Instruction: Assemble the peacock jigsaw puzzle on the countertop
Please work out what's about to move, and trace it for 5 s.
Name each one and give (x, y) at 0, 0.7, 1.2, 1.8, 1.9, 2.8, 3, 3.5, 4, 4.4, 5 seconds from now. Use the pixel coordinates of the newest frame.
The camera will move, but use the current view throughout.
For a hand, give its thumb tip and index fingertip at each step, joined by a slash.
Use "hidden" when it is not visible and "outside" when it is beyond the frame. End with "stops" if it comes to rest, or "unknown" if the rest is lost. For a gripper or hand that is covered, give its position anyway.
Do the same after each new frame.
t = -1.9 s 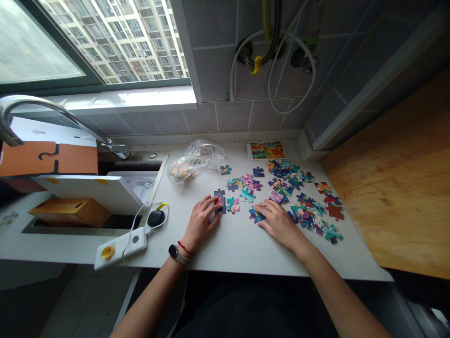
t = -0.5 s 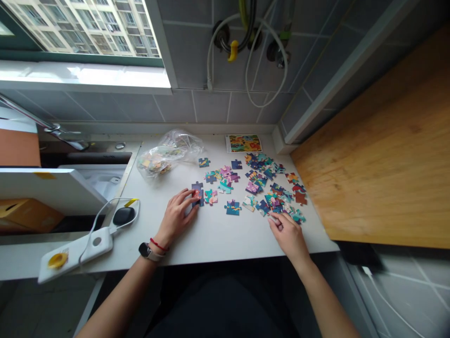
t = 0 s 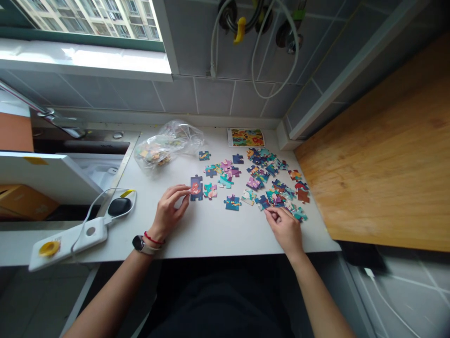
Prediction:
navy puzzle piece with orange pattern: hidden hidden (254, 171) (209, 227) (209, 222) (224, 202) stops
left hand: (188, 196)/(193, 194) (199, 203)/(204, 193) (192, 197)/(200, 188) (189, 194)/(193, 189) (189, 193)/(193, 189) (200, 206)/(206, 201) (201, 208)/(208, 202) (198, 204)/(205, 200) (234, 197)/(239, 191) (259, 218)/(270, 205) (254, 213)/(259, 205)
right hand: (266, 210)/(266, 211) (264, 183)/(264, 182) (248, 176)/(251, 166) (208, 237)/(204, 221) (209, 230)/(204, 218) (267, 178)/(263, 171) (262, 182)/(259, 171) (273, 178)/(272, 165) (272, 179)/(269, 168) (273, 180)/(265, 169) (273, 175)/(269, 173)

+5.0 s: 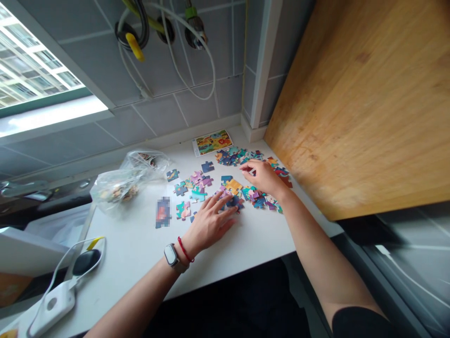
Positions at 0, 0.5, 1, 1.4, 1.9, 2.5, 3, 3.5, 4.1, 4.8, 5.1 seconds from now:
light teal puzzle piece: hidden hidden hidden hidden hidden hidden (233, 167) (226, 171) (214, 219) (223, 232) (223, 225)
purple, teal and lime puzzle piece: hidden hidden (229, 174) (237, 162) (261, 147) (260, 148) (265, 146) (266, 146) (250, 153) (248, 156) (247, 156)
left hand: (234, 220)/(238, 209) (222, 209)/(231, 196) (222, 196)/(230, 184) (225, 195)/(229, 180) (225, 174)/(228, 165) (232, 168)/(237, 163) (227, 170)/(233, 168) (225, 169)/(228, 169) (207, 222)/(207, 228) (222, 221)/(220, 227) (222, 230)/(220, 237)
right hand: (243, 171)/(238, 171) (231, 182)/(225, 170) (232, 174)/(221, 167) (240, 162)/(235, 155) (262, 154)/(266, 142) (262, 153)/(262, 146) (267, 149)/(267, 143) (270, 147)/(269, 143) (251, 154)/(253, 151) (247, 156)/(252, 158) (246, 157)/(250, 159)

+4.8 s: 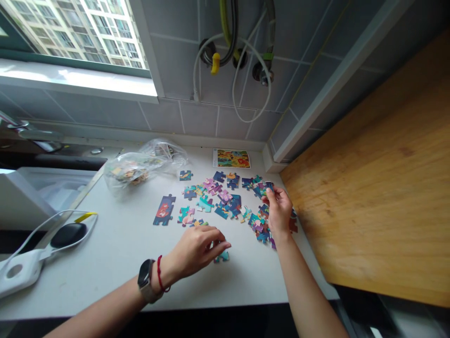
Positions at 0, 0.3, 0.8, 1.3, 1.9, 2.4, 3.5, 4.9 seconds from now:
navy puzzle piece with orange pattern: (200, 223) (200, 223) (200, 228) (214, 220) (215, 227) stops
purple, teal and lime puzzle piece: (268, 187) (267, 187) (260, 193) (259, 193) (255, 193) (256, 191) (242, 198) (241, 209)
left hand: (230, 244)/(224, 250) (225, 253)/(220, 259) (193, 254)/(201, 240) (209, 244)/(214, 225) (192, 210)/(194, 199) (190, 198)/(191, 185) (226, 212)/(221, 213) (226, 221)/(219, 224)
right hand: (268, 187)/(270, 189) (267, 188)/(268, 190) (258, 190)/(261, 192) (256, 191)/(259, 192) (252, 193)/(253, 189) (252, 193)/(260, 178) (242, 196)/(244, 191) (241, 205)/(240, 200)

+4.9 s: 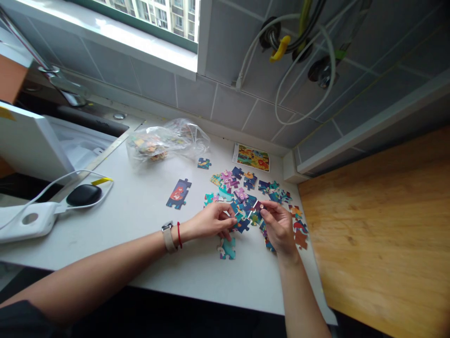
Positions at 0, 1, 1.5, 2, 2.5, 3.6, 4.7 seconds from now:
purple, teal and lime puzzle piece: (255, 211) (245, 255) stops
left hand: (244, 222)/(233, 222) (236, 254)/(233, 259) (229, 237)/(233, 214) (226, 234)/(232, 218) (226, 233)/(232, 217) (223, 230)/(233, 229) (211, 200)/(224, 194)
right hand: (261, 209)/(260, 203) (309, 200)/(309, 195) (257, 210)/(257, 206) (239, 217)/(236, 214) (238, 218)/(235, 217) (240, 217)/(236, 216) (243, 211)/(239, 213)

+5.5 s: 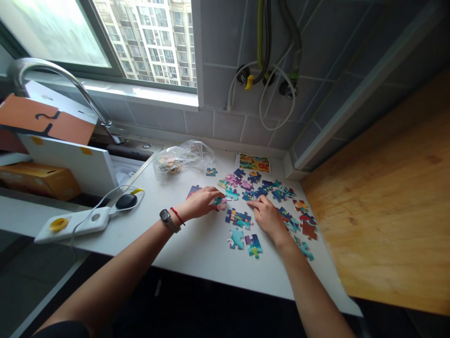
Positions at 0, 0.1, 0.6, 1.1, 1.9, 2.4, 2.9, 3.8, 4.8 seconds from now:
left hand: (216, 206)/(224, 198) (213, 206)/(222, 199) (218, 205)/(221, 200) (233, 212)/(239, 201) (228, 209)/(226, 199) (229, 213)/(227, 199) (227, 210)/(228, 200) (227, 210)/(229, 200) (221, 201)/(222, 200)
right hand: (255, 206)/(245, 204) (255, 204)/(246, 202) (244, 209)/(240, 205) (203, 227)/(191, 202) (235, 207)/(229, 195) (236, 206)/(231, 195) (251, 196)/(243, 201) (232, 214)/(230, 213) (232, 216)/(228, 212)

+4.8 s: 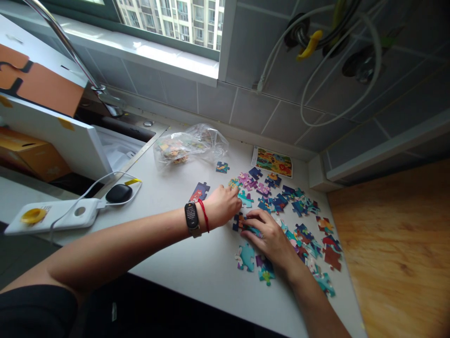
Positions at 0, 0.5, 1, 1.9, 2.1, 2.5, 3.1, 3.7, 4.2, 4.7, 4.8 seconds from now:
blue puzzle piece with teal and yellow streak: (249, 225) (249, 225) (249, 225) (242, 221) (237, 218) (232, 217) stops
navy puzzle piece with orange pattern: (238, 223) (238, 223) (238, 223) (231, 218) (225, 215) (219, 212) stops
teal and pink puzzle piece: hidden (226, 207) (245, 210) (295, 203) (293, 204) (256, 225) (254, 224) (254, 225) (256, 225) (250, 228) (250, 228)
left hand: (232, 209)/(233, 207) (221, 209)/(227, 202) (246, 214)/(238, 214) (225, 229)/(236, 225) (218, 227)/(229, 221) (216, 224)/(228, 219) (215, 220)/(225, 215) (215, 221)/(223, 219) (214, 234)/(218, 236) (222, 248)/(220, 250) (227, 250)/(223, 251)
right hand: (244, 230)/(240, 225) (249, 222)/(245, 220) (259, 216)/(260, 200) (305, 201)/(303, 198) (300, 202)/(298, 200) (260, 218)/(260, 215) (256, 230)/(254, 222) (250, 230)/(257, 220) (254, 231)/(257, 224) (252, 234)/(248, 221) (253, 234)/(246, 221)

